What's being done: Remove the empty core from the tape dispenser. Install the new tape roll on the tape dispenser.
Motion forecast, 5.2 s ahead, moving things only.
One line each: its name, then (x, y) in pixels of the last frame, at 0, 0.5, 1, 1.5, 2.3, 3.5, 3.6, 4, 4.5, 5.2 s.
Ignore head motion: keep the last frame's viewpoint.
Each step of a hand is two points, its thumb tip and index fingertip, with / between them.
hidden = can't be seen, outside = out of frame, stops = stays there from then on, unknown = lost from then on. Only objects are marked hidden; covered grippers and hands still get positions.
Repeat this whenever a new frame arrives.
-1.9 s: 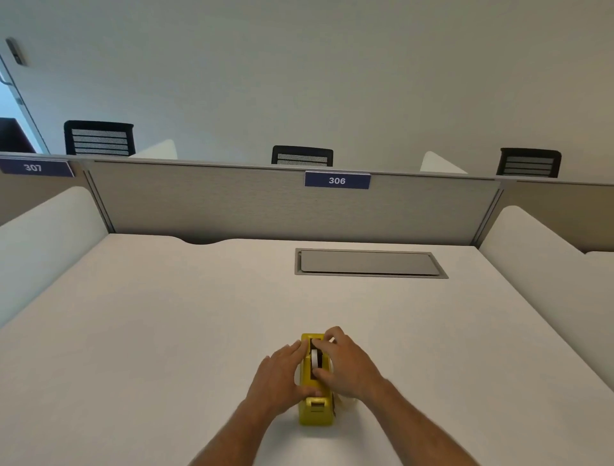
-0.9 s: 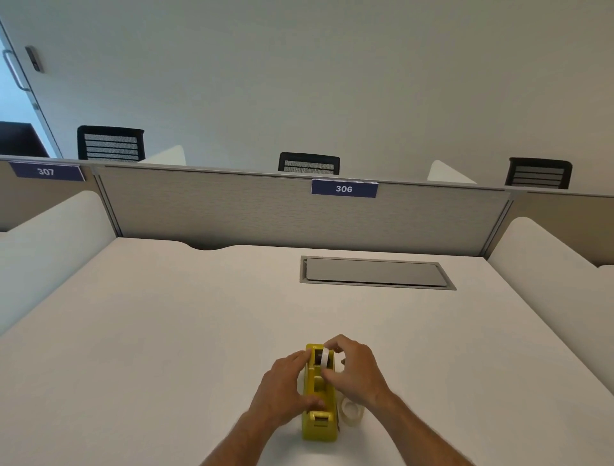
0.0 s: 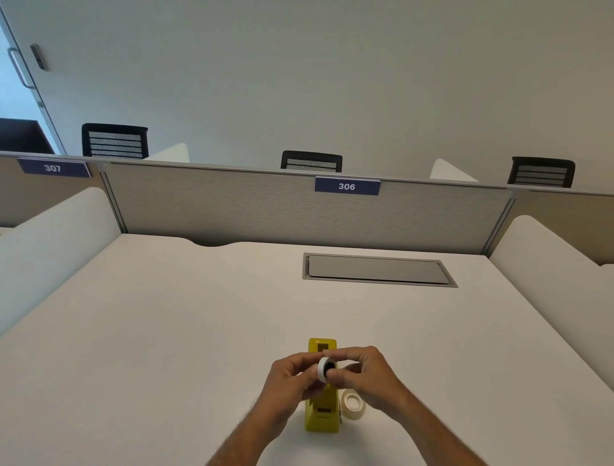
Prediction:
empty white tape core: (324, 370) (327, 372) (327, 373) (340, 362) (370, 380) hidden hidden hidden hidden hidden
roll of clear tape: (353, 404) (353, 404) (353, 404) (353, 404) (353, 404) (354, 396) (356, 388) (353, 372) (338, 367) (329, 363)
left hand: (322, 364)/(331, 355) (322, 367)/(336, 358) (322, 368)/(335, 360) (318, 364)/(325, 352) (321, 368)/(321, 354) (319, 368)/(318, 355) (319, 367)/(318, 355) (322, 369)/(324, 356) (326, 370)/(329, 356) (321, 368)/(331, 351)
right hand: (325, 376)/(321, 355) (330, 374)/(323, 356) (331, 375)/(325, 360) (345, 360)/(342, 348) (376, 380)/(374, 380) (349, 409)/(351, 371) (351, 404)/(354, 365) (348, 387)/(349, 358) (336, 386)/(336, 354) (329, 383)/(328, 350)

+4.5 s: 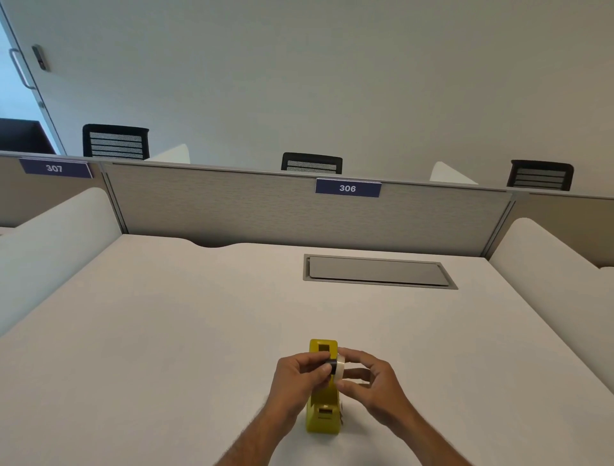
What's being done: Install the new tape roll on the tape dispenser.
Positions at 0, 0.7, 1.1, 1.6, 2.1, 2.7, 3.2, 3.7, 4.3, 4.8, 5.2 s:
black dispenser spindle: (333, 367) (327, 364) (322, 357) (321, 359) (320, 364) hidden hidden hidden hidden hidden hidden
roll of clear tape: (340, 368) (330, 364) (326, 357) (325, 358) (322, 362) stops
left hand: (328, 371)/(331, 357) (322, 369)/(333, 351) (315, 364)/(316, 341) (315, 365)/(313, 349) (316, 367)/(315, 350) (318, 370)/(317, 347) (325, 368)/(320, 345) (326, 371)/(322, 347) stops
right hand: (338, 387)/(338, 355) (331, 384)/(330, 351) (322, 371)/(323, 341) (322, 372)/(322, 340) (321, 374)/(318, 342) (322, 367)/(316, 346) (319, 363)/(314, 350) (320, 362)/(314, 353) stops

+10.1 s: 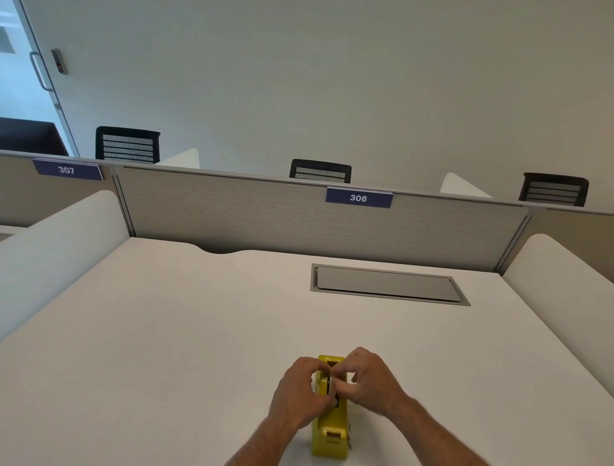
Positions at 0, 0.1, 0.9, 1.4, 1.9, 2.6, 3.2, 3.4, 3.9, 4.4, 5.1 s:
right hand: (331, 379)/(326, 373) (331, 380)/(326, 375) (332, 379)/(327, 374) (333, 384)/(328, 380) (334, 380)/(329, 378) (332, 386)/(330, 385) (334, 374)/(333, 377) (331, 384)/(330, 379) (333, 378)/(333, 380) (334, 369)/(335, 373) (331, 382)/(326, 379)

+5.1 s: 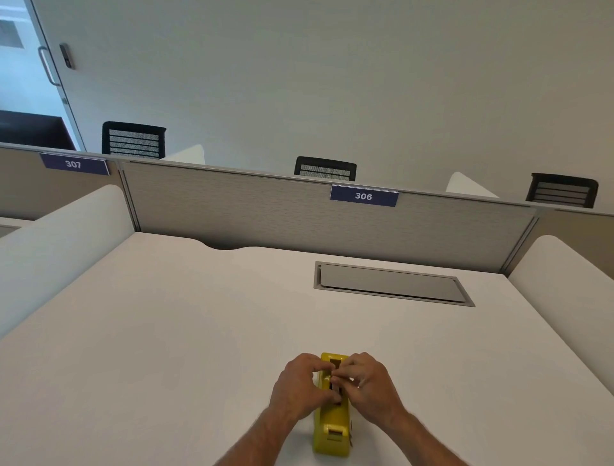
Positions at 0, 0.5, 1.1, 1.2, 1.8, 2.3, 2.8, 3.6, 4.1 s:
left hand: (344, 397)/(336, 365) (342, 398)/(337, 364) (343, 398)/(336, 364) (340, 402)/(334, 363) (335, 402)/(328, 356) stops
right hand: (334, 379)/(329, 377) (338, 362)/(339, 367) (338, 364)/(339, 368) (339, 367)/(340, 372) (335, 393)/(336, 397) (333, 412)/(335, 412) (334, 427)/(338, 430) (332, 434)/(336, 433) (332, 433)/(337, 437)

